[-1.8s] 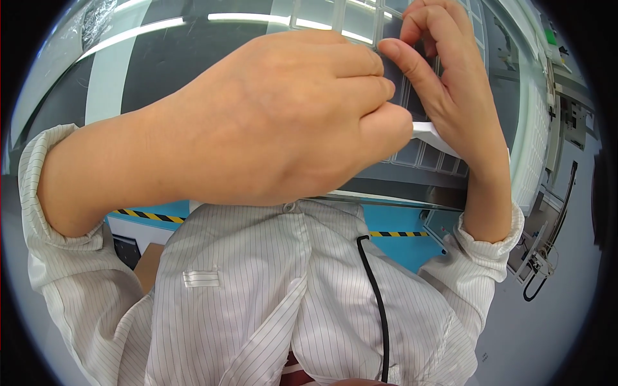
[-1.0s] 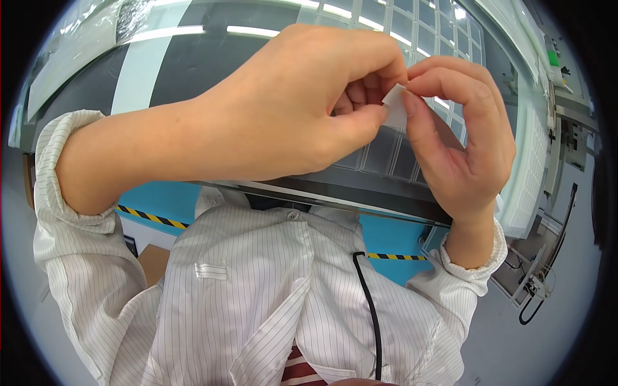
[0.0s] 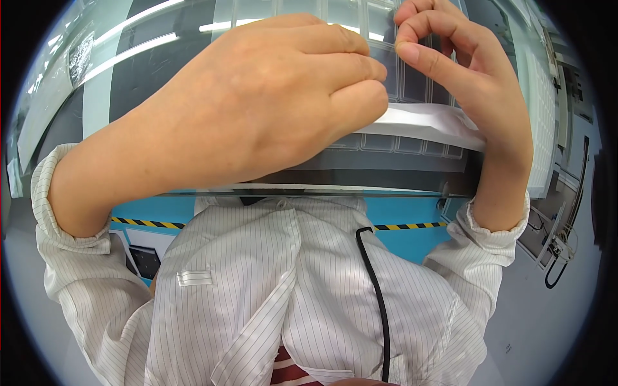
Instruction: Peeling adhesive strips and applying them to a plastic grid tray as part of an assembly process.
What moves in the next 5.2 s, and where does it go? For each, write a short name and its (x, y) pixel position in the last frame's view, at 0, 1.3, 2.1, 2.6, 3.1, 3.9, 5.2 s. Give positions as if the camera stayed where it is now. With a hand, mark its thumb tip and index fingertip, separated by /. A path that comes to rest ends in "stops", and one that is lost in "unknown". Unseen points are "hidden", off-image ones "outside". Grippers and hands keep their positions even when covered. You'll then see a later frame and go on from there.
white adhesive backing strip: (415, 121) (404, 121) (426, 132) (441, 135) (416, 118) outside outside
left hand: (312, 105)/(349, 95) (322, 111)/(332, 94) (355, 132)/(348, 119) (356, 131)/(362, 117) (346, 111)/(354, 94) outside outside
right hand: (393, 55)/(402, 60) (393, 50)/(396, 49) (403, 53)/(408, 53) (423, 58)/(421, 59) (390, 31)/(406, 25) (484, 38)/(477, 42) outside

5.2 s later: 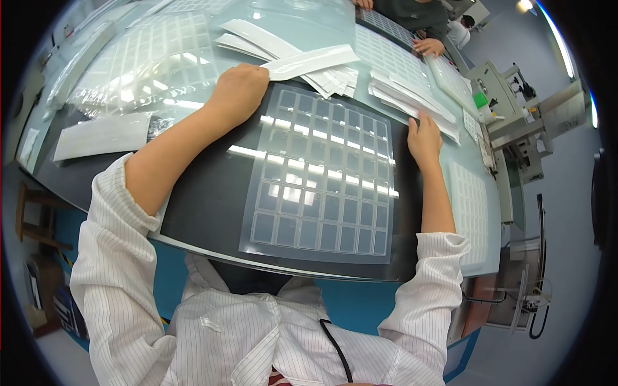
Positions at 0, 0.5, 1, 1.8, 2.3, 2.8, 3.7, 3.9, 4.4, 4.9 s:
white adhesive backing strip: (307, 62) (341, 115) (345, 141) (232, 149) (221, 149) (282, 157) (293, 191) (254, 188) (270, 191) (272, 192)
left hand: (260, 81)/(255, 82) (306, 126)/(312, 118) (326, 145)/(335, 126) (320, 169)/(331, 141) (319, 171)/(320, 153) (306, 178)/(308, 166) (316, 195)/(315, 189) (318, 226)/(327, 218) (325, 231)/(331, 226) (328, 230)/(335, 226)
right hand: (409, 121)/(418, 112) (398, 118)/(368, 126) (356, 151)/(344, 144) (340, 173)/(360, 130) (349, 172)/(357, 142) (356, 167)/(360, 148) (374, 187)/(378, 186) (369, 196)/(371, 197) (366, 201)/(367, 202) (365, 198)/(364, 201)

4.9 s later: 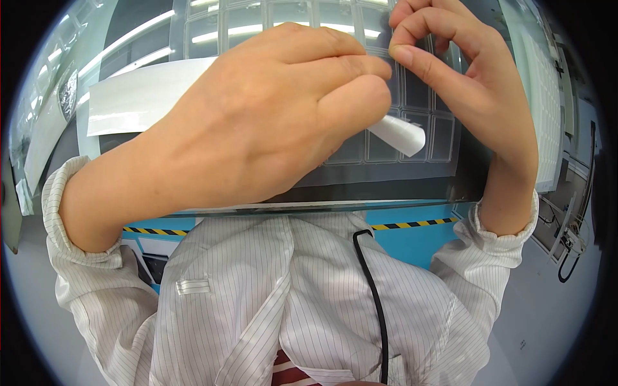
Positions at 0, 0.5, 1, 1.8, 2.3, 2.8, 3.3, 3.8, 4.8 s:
white adhesive backing strip: (174, 85) (178, 73) (178, 79) (178, 79) (173, 79) (162, 86) (161, 83) (122, 108) (177, 118)
left hand: (338, 112)/(348, 105) (356, 110)/(344, 97) (321, 136)/(319, 109) (319, 145)/(315, 122) (319, 141)/(316, 118) (322, 140)/(300, 131) (330, 135)/(311, 126) (299, 93)/(278, 84) (322, 161)/(329, 153)
right hand: (405, 46)/(405, 52) (405, 55)/(405, 55) (391, 53)/(396, 49) (377, 45)/(387, 50) (372, 48)/(383, 42) (370, 33)/(377, 40) (343, 32)/(349, 20) (378, 63)/(365, 54) (397, 106)/(406, 99)

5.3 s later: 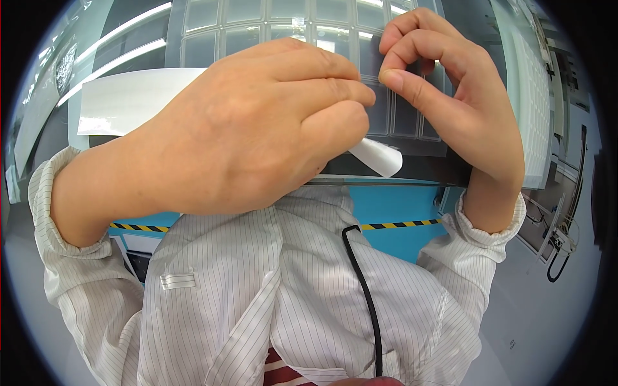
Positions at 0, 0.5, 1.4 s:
left hand: (315, 133)/(318, 123) (327, 143)/(332, 124) (323, 162)/(317, 140)
right hand: (386, 79)/(394, 77) (400, 71)/(397, 79) (393, 90)/(395, 77)

